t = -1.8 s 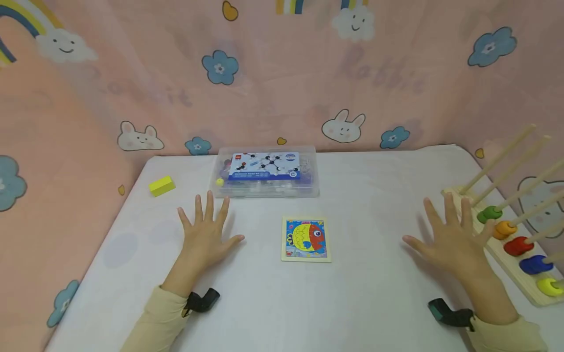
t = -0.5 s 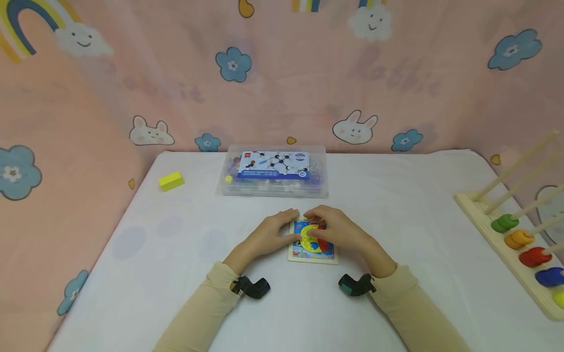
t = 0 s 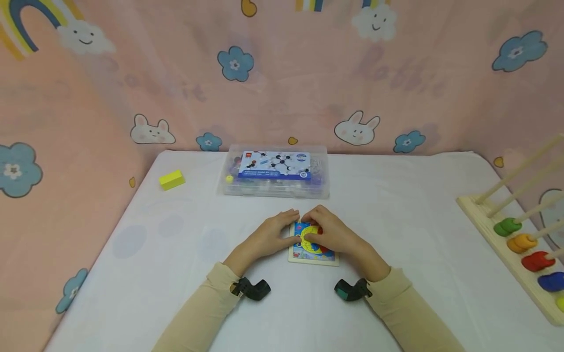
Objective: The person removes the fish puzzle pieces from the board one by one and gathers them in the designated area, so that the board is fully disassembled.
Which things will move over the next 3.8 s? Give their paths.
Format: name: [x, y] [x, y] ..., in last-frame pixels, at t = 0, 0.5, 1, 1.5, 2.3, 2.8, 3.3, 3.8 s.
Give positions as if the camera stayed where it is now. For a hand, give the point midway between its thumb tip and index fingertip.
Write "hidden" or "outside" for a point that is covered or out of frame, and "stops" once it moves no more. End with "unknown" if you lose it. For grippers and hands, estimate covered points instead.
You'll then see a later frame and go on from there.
blue corner puzzle piece with yellow patch: [300, 227] [301, 226] [301, 226] [302, 225] [326, 218] [355, 213] [364, 214] [363, 215]
right hand: [311, 228] [309, 229] [310, 227] [311, 224] [336, 216] [365, 211] [373, 211] [374, 212]

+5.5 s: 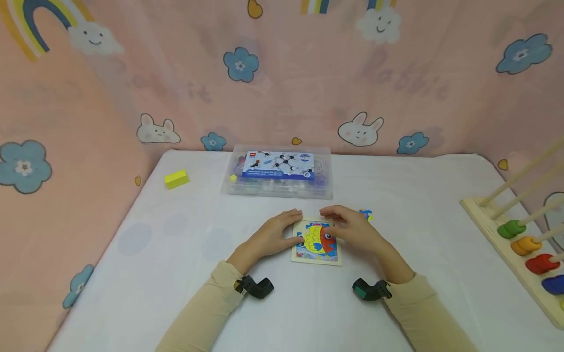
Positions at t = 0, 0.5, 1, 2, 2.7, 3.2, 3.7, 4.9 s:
yellow and red edge puzzle piece: [316, 226] [316, 226] [314, 228] [315, 226] [315, 225] [317, 224] [347, 216] [389, 215]
right hand: [329, 220] [316, 227] [316, 230] [321, 226] [322, 225] [323, 224] [355, 215] [398, 214]

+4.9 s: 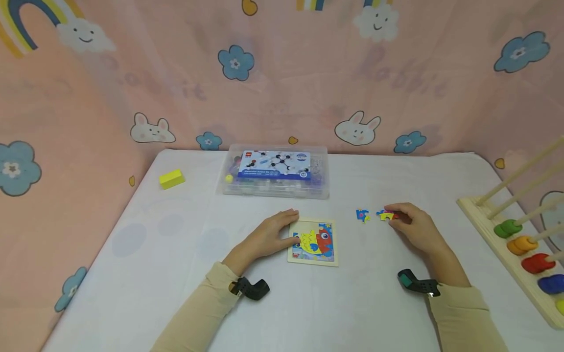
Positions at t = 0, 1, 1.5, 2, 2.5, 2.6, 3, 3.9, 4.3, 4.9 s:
right hand: [395, 213] [392, 209] [364, 213] [332, 222] [326, 231] [326, 233] [327, 236] [327, 229] [330, 227] [330, 224]

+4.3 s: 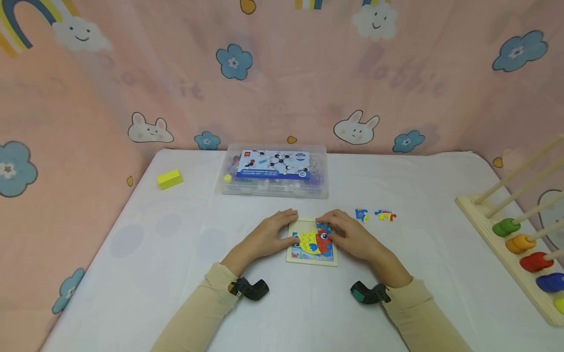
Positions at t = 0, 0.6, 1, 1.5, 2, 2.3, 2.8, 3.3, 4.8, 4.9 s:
corner puzzle piece with fish eye: [323, 229] [324, 228] [338, 217] [375, 212] [407, 214] [410, 217] [409, 216] hidden [410, 217] [410, 217]
right hand: [329, 227] [329, 224] [343, 216] [381, 208] [413, 212] [415, 214] [414, 210] [386, 208] [304, 238] [305, 239]

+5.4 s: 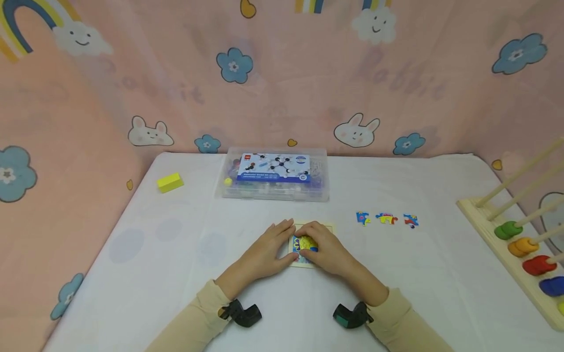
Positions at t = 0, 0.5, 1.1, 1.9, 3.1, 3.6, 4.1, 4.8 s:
edge puzzle piece with fish tail: [300, 242] [300, 243] [300, 243] [301, 242] [347, 232] [370, 236] stops
right hand: [305, 243] [305, 242] [305, 242] [305, 241] [350, 232] [372, 234] stops

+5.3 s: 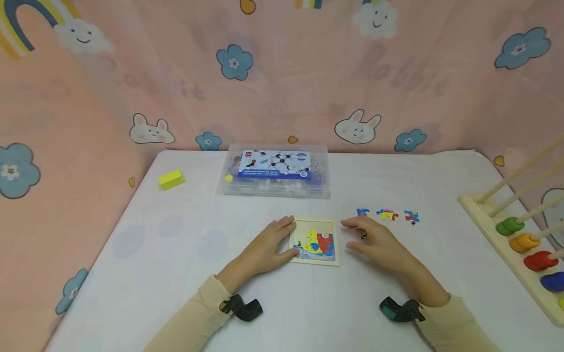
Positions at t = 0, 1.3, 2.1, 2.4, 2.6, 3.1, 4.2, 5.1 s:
yellow puzzle piece with blue fin: [313, 240] [313, 239] [312, 238] [311, 237] [311, 235] [334, 228] [392, 234] [391, 235]
right hand: [350, 233] [319, 237] [320, 234] [319, 233] [319, 232] [344, 224] [398, 233] [399, 231]

